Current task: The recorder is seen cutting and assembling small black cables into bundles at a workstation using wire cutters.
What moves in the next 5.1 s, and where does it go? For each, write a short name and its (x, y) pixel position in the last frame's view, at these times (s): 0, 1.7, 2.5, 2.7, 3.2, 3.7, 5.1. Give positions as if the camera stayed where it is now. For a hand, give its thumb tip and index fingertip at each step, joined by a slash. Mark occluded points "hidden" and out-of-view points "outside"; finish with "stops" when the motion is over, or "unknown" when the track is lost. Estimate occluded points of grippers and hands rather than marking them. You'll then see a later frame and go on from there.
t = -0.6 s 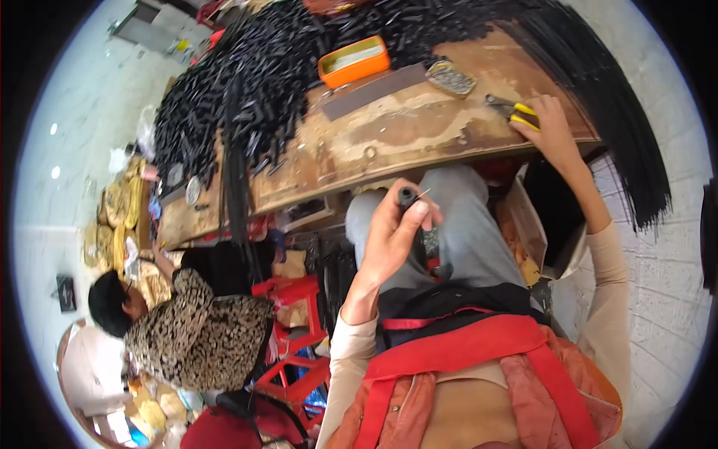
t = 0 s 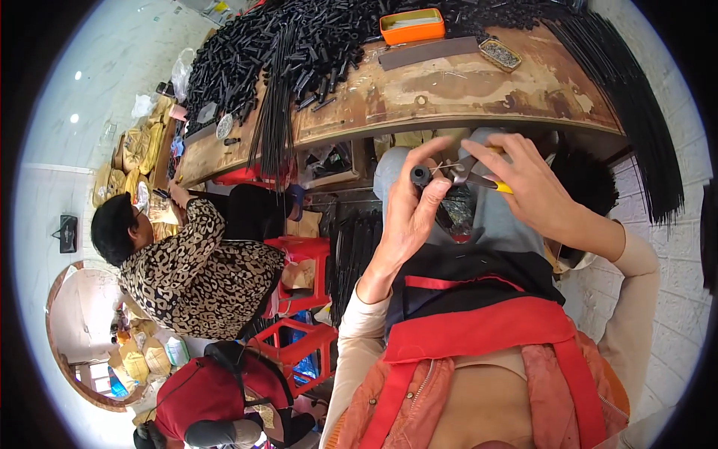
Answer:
yellow-handled wire cutters: (482, 176) (507, 187) (482, 205) (486, 204) (485, 164) (482, 65) (505, 133)
black rod bundle with tubular tip: (433, 195) (449, 188) (435, 200) (432, 200) (424, 167) (438, 141) (445, 187)
left hand: (449, 178)/(442, 144) (469, 189)/(475, 162) (441, 198)/(457, 177) (438, 200)/(441, 193) (404, 150)/(420, 133) (436, 125)/(451, 124) (431, 170)/(461, 142)
right hand: (496, 181)/(472, 146) (529, 225)/(526, 203) (484, 221)/(487, 230) (491, 213)/(496, 225) (496, 164)/(497, 157) (503, 63)/(495, 57) (466, 174)/(464, 173)

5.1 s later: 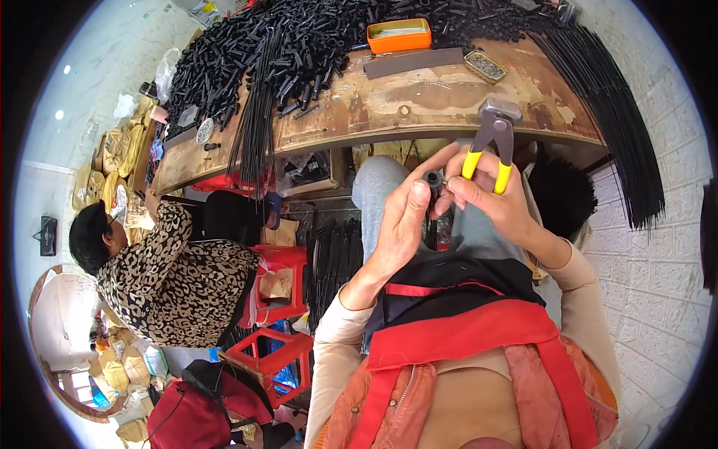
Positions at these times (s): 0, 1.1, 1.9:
yellow-handled wire cutters: (492, 144) (467, 180) (480, 191)
black rod bundle with tubular tip: (432, 196) (413, 181) (418, 188)
left hand: (419, 180)/(447, 152) (389, 153)/(428, 163) (403, 168)/(434, 183)
right hand: (453, 184)/(450, 183) (475, 197)/(482, 198) (483, 202)/(491, 214)

